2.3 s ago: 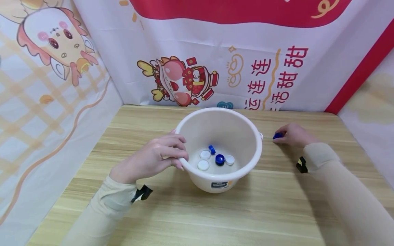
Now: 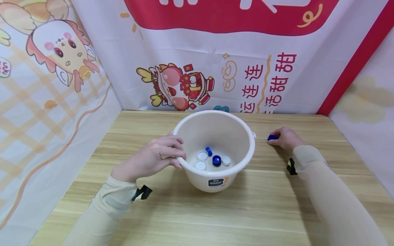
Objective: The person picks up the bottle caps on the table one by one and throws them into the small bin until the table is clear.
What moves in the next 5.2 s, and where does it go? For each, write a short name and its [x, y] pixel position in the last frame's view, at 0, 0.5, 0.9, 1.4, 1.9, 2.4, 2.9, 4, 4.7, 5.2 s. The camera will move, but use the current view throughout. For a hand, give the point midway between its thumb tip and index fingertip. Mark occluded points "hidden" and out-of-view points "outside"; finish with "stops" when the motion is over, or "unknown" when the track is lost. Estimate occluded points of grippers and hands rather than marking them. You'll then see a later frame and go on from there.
blue bottle cap: [272, 138] [273, 137] [271, 123] [259, 113] [252, 111] [244, 113] [235, 115] [218, 118] stops
right hand: [265, 139] [265, 138] [263, 123] [252, 115] [244, 113] [237, 116] [228, 119] [210, 121] [208, 121] [207, 121]

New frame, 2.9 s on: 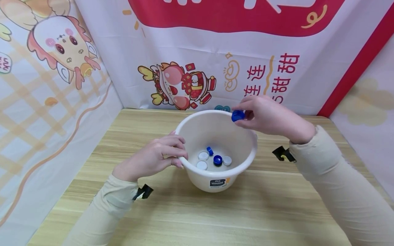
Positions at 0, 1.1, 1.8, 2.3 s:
blue bottle cap: [238, 115] [221, 118] stops
right hand: [231, 119] [214, 121] [211, 121] [210, 121]

